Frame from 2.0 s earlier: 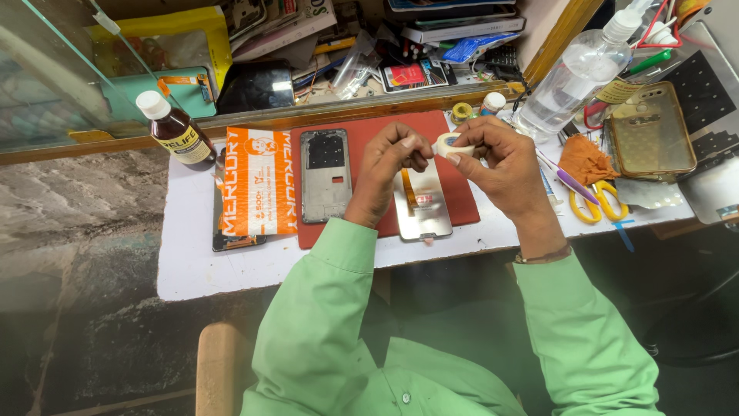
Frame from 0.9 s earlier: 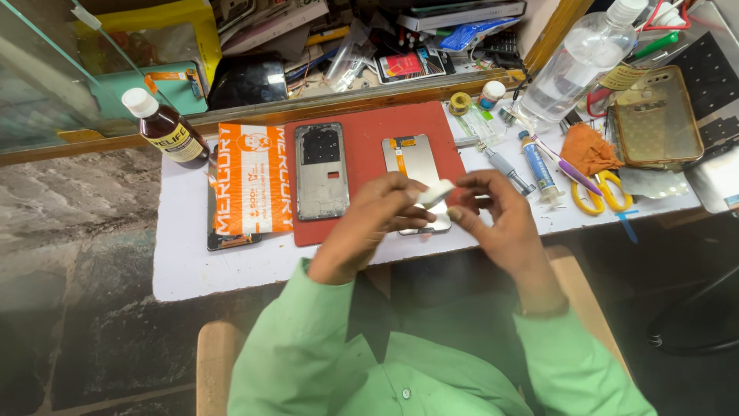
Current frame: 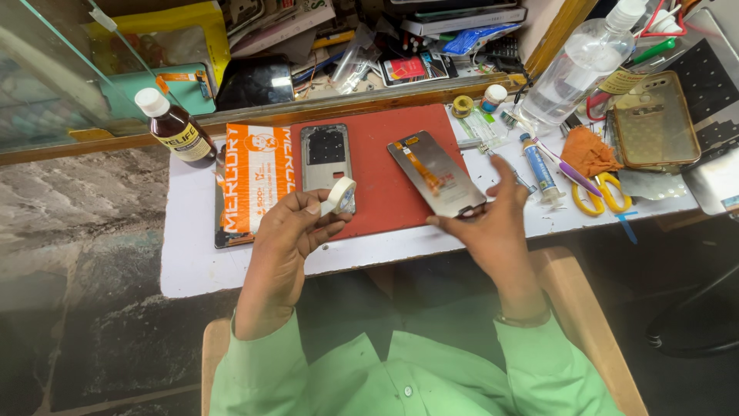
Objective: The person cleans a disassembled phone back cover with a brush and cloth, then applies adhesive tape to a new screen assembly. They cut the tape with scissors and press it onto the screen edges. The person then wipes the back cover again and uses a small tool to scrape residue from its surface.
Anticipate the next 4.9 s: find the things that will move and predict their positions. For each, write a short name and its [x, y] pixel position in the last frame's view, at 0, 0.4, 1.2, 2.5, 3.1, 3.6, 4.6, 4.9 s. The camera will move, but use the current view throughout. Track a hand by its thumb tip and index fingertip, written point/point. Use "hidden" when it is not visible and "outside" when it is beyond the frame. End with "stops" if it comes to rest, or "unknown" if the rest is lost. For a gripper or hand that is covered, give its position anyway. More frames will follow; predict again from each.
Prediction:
white tape roll: [343, 195] [348, 205] [430, 206] [449, 208] [453, 206] [459, 195] [437, 178] [437, 178]
phone screen assembly with orange flex cable: [435, 176] [466, 151] [403, 157] stops
purple and white toothbrush: [570, 172] [570, 172] [570, 172] [570, 172] [570, 172] [570, 172] [558, 173] [555, 175]
left hand: [313, 205]/[318, 211] [318, 217]/[323, 224] [394, 208]/[404, 212] [400, 214]/[395, 216] [406, 211]/[400, 216] [416, 196]/[416, 206] [392, 187]/[399, 194] [391, 187]/[399, 194]
right hand: [436, 224]/[501, 162] [506, 110]/[523, 88] [454, 159]/[443, 150] [453, 211]/[451, 202] [456, 208]/[454, 197] [466, 203]/[454, 186] [579, 211]/[594, 199] [597, 195]/[612, 194]

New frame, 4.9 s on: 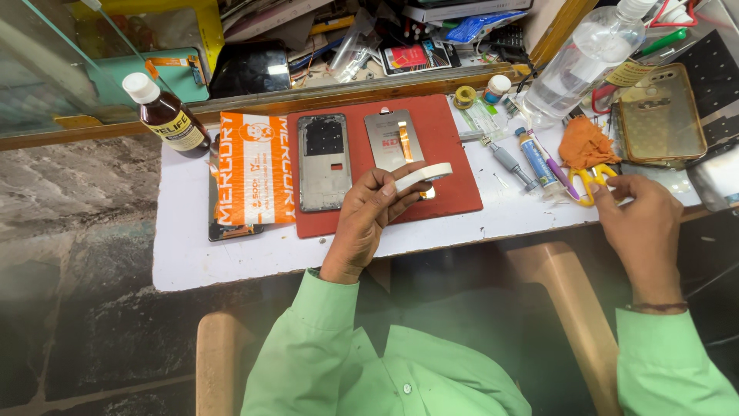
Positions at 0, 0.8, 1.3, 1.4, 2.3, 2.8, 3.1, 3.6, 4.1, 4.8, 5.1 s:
yellow-handled scissors: [592, 180] [698, 167] [731, 85] [717, 75] [468, 161] [547, 196] [469, 260] [461, 253] [467, 255] [610, 176] [598, 162]
orange cloth: [587, 143] [650, 145] [576, 147] stops
left hand: [389, 180]/[397, 188] [390, 183]/[396, 188] [390, 181]/[397, 186] [391, 181]/[397, 186] [393, 186]/[395, 198] [379, 182]/[385, 187] [380, 184]/[383, 191] [381, 190]/[383, 197] [381, 188]/[384, 195] [377, 180]/[383, 187] [378, 181]/[383, 188]
right hand: [597, 189]/[612, 189] [682, 196]/[696, 187] [688, 195]/[698, 175] [685, 195]/[695, 172] [458, 188]/[478, 159] [567, 217]/[503, 219] [491, 284]/[451, 291] [479, 270]/[449, 288] [480, 274]/[463, 292] [616, 191]/[640, 179] [613, 179]/[625, 164]

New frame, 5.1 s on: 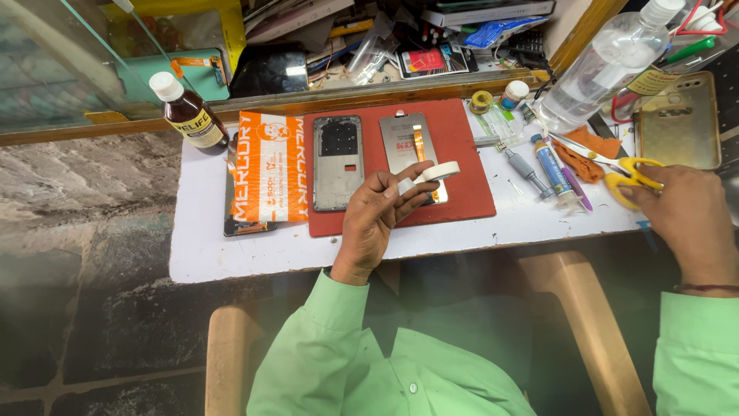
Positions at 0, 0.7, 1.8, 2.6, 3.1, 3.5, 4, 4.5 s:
white tape roll: [441, 171] [495, 188] [614, 167] stops
phone screen assembly with orange flex cable: [411, 153] [411, 153] [411, 153] [411, 153] [420, 160] [417, 160] [416, 153] [436, 131]
yellow-handled scissors: [618, 170] [637, 182] stops
short strip of white tape: [404, 186] [426, 207] [442, 230] [452, 237] [520, 228] [512, 249] [500, 240] [508, 223]
left hand: [391, 183]/[396, 190] [416, 202]/[416, 211] [434, 240]/[420, 201] [436, 236]/[422, 201] [405, 123]/[402, 109] [397, 109]/[399, 104] [410, 90]/[401, 90] [382, 128]/[371, 121]
right hand: [633, 188]/[646, 173] [514, 192]/[510, 184] [473, 220]/[456, 219] [479, 240]/[471, 237] [542, 231]/[528, 220] [536, 254]/[520, 239] [520, 246]/[503, 231] [534, 224]/[509, 190]

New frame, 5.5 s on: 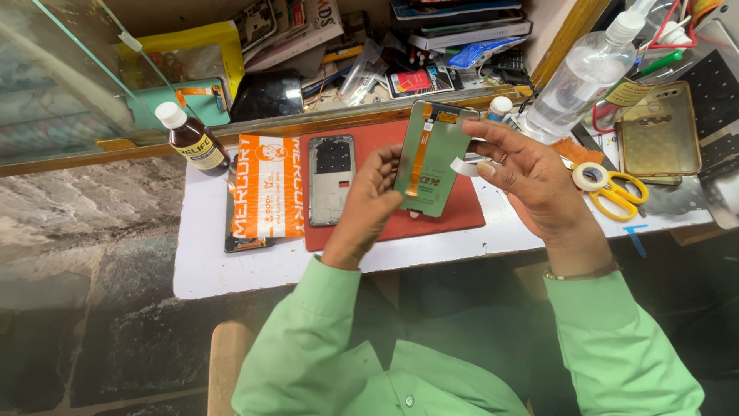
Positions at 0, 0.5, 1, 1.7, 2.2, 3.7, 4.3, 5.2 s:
short strip of white tape: [465, 168] [462, 165] [443, 108] [436, 107] stops
left hand: [401, 194]/[407, 148] [423, 105]/[436, 94] [428, 96]/[446, 106] [418, 93]/[422, 102] [420, 94]/[431, 106] [419, 104]/[419, 107] stops
right hand: [482, 171]/[466, 130] [483, 165]/[467, 129] [463, 106]/[463, 101] [459, 104]/[461, 103] [455, 104]/[455, 103] stops

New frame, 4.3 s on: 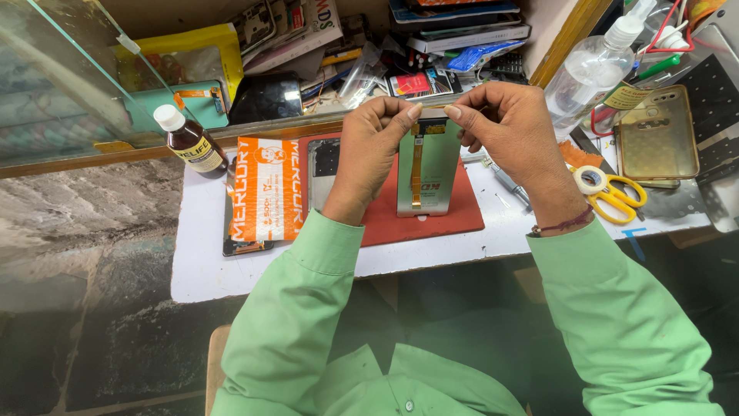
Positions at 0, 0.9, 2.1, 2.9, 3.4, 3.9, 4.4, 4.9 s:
left hand: [417, 108]/[418, 111] [414, 109]/[415, 111] [423, 129]/[431, 103] [419, 127]/[427, 119] [417, 124]/[419, 119] [426, 131]/[430, 113] [422, 133]/[425, 104] [426, 137]/[420, 99]
right hand: [451, 111]/[453, 112] [449, 111]/[450, 112] [450, 116]/[451, 114] [454, 135]/[454, 111] [444, 119]/[448, 121] [449, 129]/[450, 112] [424, 133]/[421, 123] [458, 128]/[456, 120]

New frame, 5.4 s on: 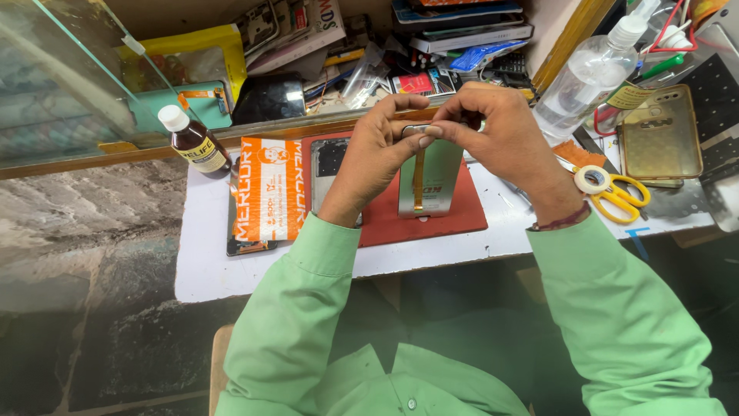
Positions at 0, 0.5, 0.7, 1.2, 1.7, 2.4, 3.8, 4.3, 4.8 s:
orange cloth: [578, 157] [578, 157] [578, 157] [578, 157] [578, 157] [578, 157] [541, 172] [465, 226] [480, 216]
grey and black phone back cover: [327, 169] [327, 169] [327, 169] [327, 169] [332, 186] [347, 182] [350, 196] stops
left hand: [428, 138]/[425, 103] [437, 133]/[441, 121] [423, 145]/[422, 103] [325, 181]/[299, 168] [356, 188]/[309, 162] [335, 161]/[326, 157] [468, 214]/[437, 185] [463, 217]/[447, 194] [467, 248]/[441, 202]
right hand: [434, 130]/[441, 120] [449, 143]/[443, 126] [450, 143]/[451, 126] [476, 191]/[494, 163] [443, 209]/[470, 175] [558, 186]/[567, 180] [575, 159]/[586, 149] [500, 205]/[496, 183] [506, 190]/[501, 185]

